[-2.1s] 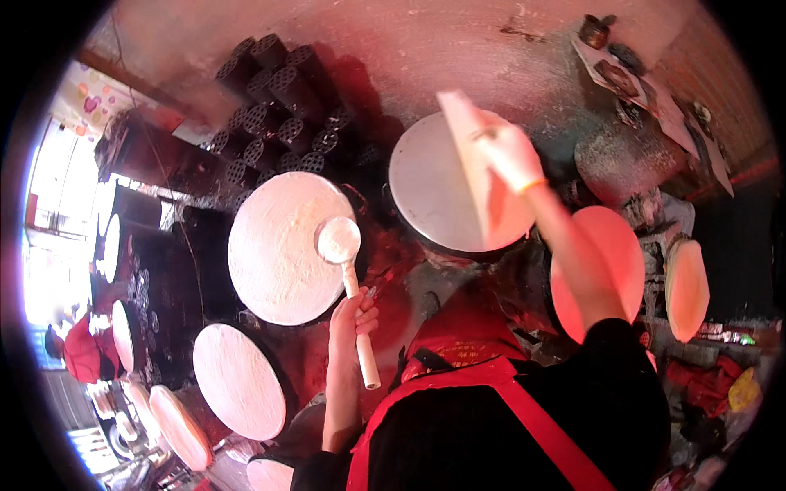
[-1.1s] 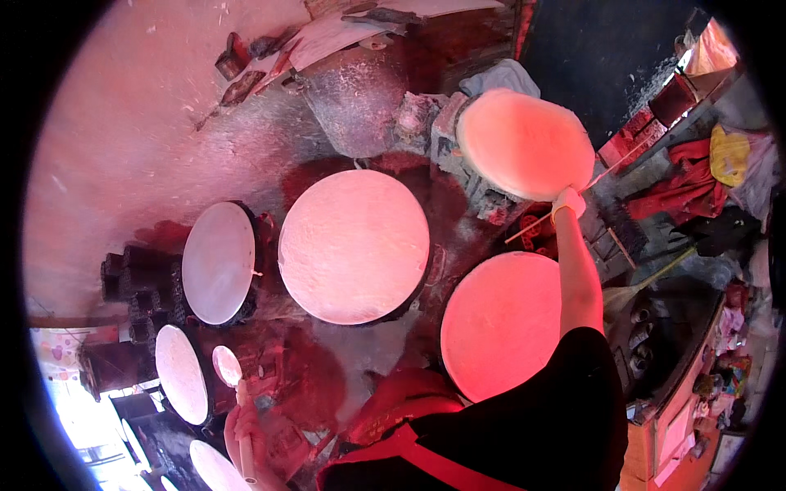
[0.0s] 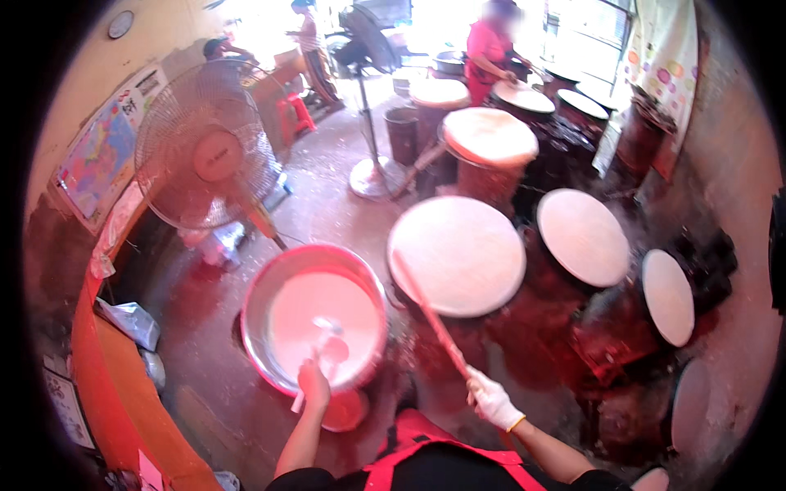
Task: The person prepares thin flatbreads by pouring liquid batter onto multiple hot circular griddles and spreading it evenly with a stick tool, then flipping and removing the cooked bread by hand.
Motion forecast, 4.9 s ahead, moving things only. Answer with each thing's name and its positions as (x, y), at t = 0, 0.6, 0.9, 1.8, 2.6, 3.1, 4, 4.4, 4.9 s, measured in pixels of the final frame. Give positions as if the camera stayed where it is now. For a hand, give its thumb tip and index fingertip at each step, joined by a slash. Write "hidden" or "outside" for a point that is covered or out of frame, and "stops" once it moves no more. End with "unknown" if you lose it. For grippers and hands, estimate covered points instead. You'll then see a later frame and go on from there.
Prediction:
metal ladle with pale handle: (317, 356) (353, 322) (297, 284) (385, 313) (726, 409) (721, 407) (696, 346) (693, 347) (688, 350)
long flat wooden spreader stick: (442, 334) (371, 318) (363, 303) (516, 310) (716, 437) (686, 444) (679, 430) (692, 409) (694, 415)
left hand: (318, 361)/(315, 350) (356, 323)/(359, 319) (293, 287)/(299, 282) (373, 311)/(385, 331) (720, 406)/(723, 401) (715, 412)/(713, 413) (686, 354)/(681, 353) (685, 358)/(679, 367) (681, 363)/(674, 372)
right hand: (473, 384)/(467, 369) (401, 346)/(392, 324) (413, 335)/(396, 308) (541, 390)/(551, 365) (693, 462)/(703, 456) (671, 447)/(677, 451) (676, 432)/(678, 435) (688, 413)/(689, 413) (685, 429)/(688, 423)

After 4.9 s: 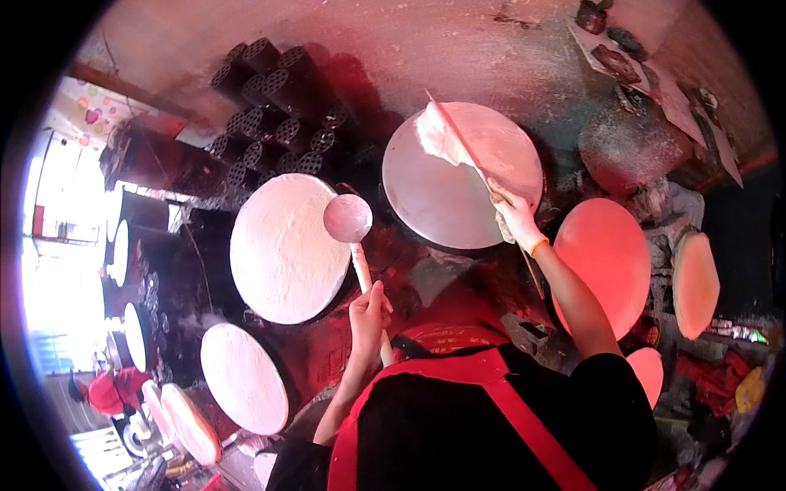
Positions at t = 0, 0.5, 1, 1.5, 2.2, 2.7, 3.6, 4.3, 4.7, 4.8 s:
metal ladle with pale handle: (360, 260) (366, 278) (384, 328) (380, 294) (297, 372) (328, 359) (415, 320) (421, 303) (420, 291) (416, 271)
long flat wooden spreader stick: (479, 172) (486, 161) (473, 162) (492, 229) (394, 201) (451, 238) (527, 219) (530, 229) (509, 221) (495, 239)
left hand: (379, 284)/(392, 304) (393, 296)/(404, 293) (413, 343)/(423, 338) (401, 328)/(412, 329) (315, 396)/(329, 399) (348, 392)/(359, 394) (417, 349)/(423, 330) (427, 335)/(430, 332) (429, 317)/(428, 319) (427, 292)/(424, 297)
right hand: (497, 199)/(489, 185) (510, 183)/(500, 171) (513, 191)/(497, 182) (528, 266)/(518, 255) (392, 212)/(390, 205) (453, 248)/(447, 239) (535, 238)/(527, 226) (522, 259)/(528, 244) (518, 251)/(514, 234) (511, 275)/(506, 261)

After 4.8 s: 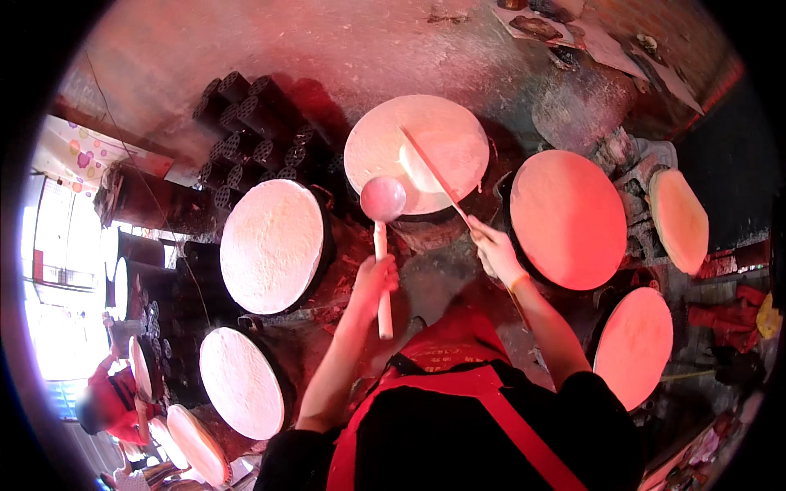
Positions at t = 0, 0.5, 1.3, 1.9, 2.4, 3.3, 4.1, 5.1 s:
metal ladle with pale handle: (381, 237) (388, 203) (359, 280) (523, 380) (578, 377) (613, 254) (661, 331) (697, 338)
long flat wooden spreader stick: (454, 203) (435, 216) (498, 268) (684, 319) (678, 306) (674, 219) (676, 329) (656, 369)
thin round flatbread: (634, 347) (634, 347) (634, 347) (634, 347) (629, 349) (713, 220) (682, 226) (682, 226)
left hand: (393, 256)/(392, 261) (391, 200)/(384, 208) (364, 305)/(365, 306) (506, 391)/(519, 393) (565, 392)/(574, 393) (608, 276)/(606, 283) (653, 351)/(648, 349) (683, 359)/(681, 355)
right hand: (476, 234)/(470, 222) (459, 240)/(450, 231) (503, 316)/(511, 296) (676, 347)/(673, 347) (675, 334)/(673, 335) (709, 252)/(709, 238) (676, 377)/(684, 358) (649, 386)/(654, 373)

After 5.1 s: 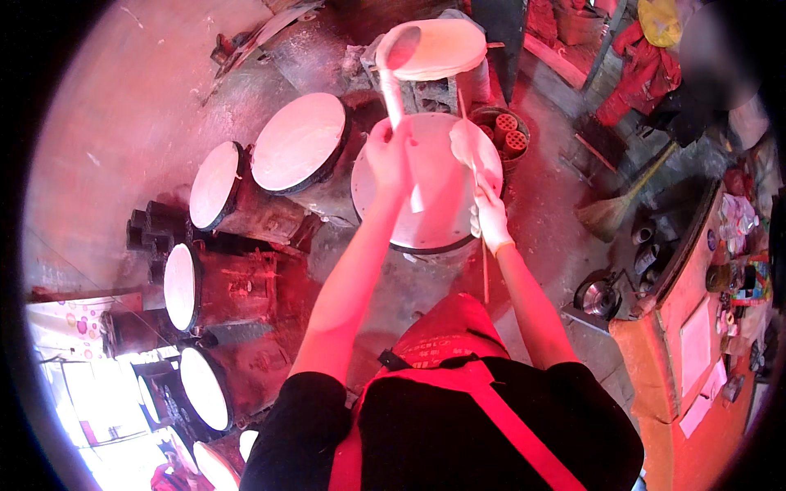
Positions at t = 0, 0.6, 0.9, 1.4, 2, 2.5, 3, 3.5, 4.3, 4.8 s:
metal ladle with pale handle: (392, 96) (334, 279) (207, 253) (157, 459) outside outside outside (218, 332) (304, 344) (331, 334)
long flat wooden spreader stick: (474, 169) (440, 171) (473, 201) (434, 184) (435, 196) (459, 187) (478, 183) (459, 235) (420, 246) (442, 252)
left hand: (409, 125)/(409, 126) (335, 294)/(343, 307) (214, 304)/(229, 270) outside outside outside outside (258, 329)/(266, 350) (327, 369)/(331, 367) (354, 356)/(354, 351)
right hand: (485, 192)/(484, 177) (445, 180)/(447, 168) (473, 221)/(475, 206) (450, 197)/(445, 184) (462, 205)/(445, 193) (496, 192)/(479, 185) (504, 206)/(492, 199) (454, 282)/(448, 272) (418, 269)/(418, 260) (453, 275)/(447, 263)

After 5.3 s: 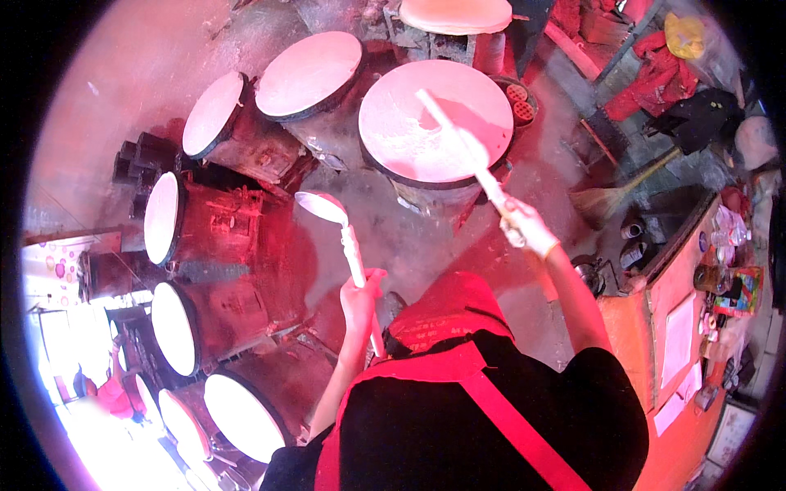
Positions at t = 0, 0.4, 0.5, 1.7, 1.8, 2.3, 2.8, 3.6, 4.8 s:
metal ladle with pale handle: (350, 243) (367, 245) (368, 238) (346, 233) (347, 234) (375, 190) (387, 158) (246, 308) (148, 237)
long flat wooden spreader stick: (485, 178) (491, 174) (509, 150) (476, 168) (464, 168) (469, 182) (478, 173) (278, 188) (171, 199)
left hand: (378, 272)/(381, 273) (396, 272)/(396, 271) (395, 266)/(394, 268) (357, 258)/(358, 262) (359, 259)/(359, 263) (387, 210)/(385, 216) (382, 165)/(391, 167) (255, 305)/(257, 310) (154, 233)/(155, 239)
right hand: (504, 202)/(494, 199) (520, 196)/(508, 194) (528, 170)/(517, 168) (475, 190)/(479, 177) (467, 195)/(471, 181) (497, 220)/(495, 208) (486, 194)/(480, 179) (315, 226)/(311, 201) (182, 198)/(180, 195)

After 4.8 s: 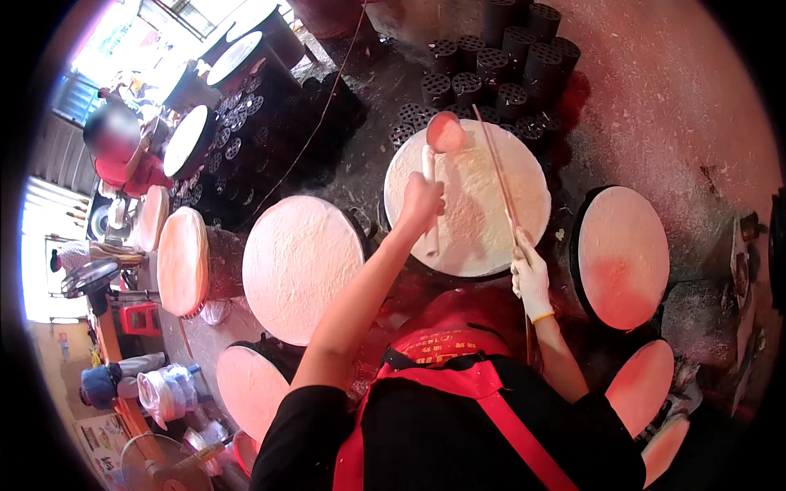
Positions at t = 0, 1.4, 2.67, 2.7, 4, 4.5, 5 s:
metal ladle with pale handle: (429, 163) (365, 178) (371, 279) (374, 280) (385, 340) (376, 358) (386, 329)
long flat wooden spreader stick: (510, 209) (496, 226) (485, 250) (486, 249) (407, 363) (399, 378) (385, 369)
left hand: (443, 185)/(430, 183) (361, 201)/(379, 201) (375, 297)/(382, 296) (378, 298)/(385, 297) (384, 359)/(400, 349) (377, 373)/(391, 363) (398, 341)/(408, 342)
right hand: (517, 254)/(519, 232) (514, 259)/(511, 240) (512, 286)/(507, 264) (516, 287)/(511, 265) (541, 193)/(566, 165) (513, 250)/(523, 213) (447, 353)/(412, 330)

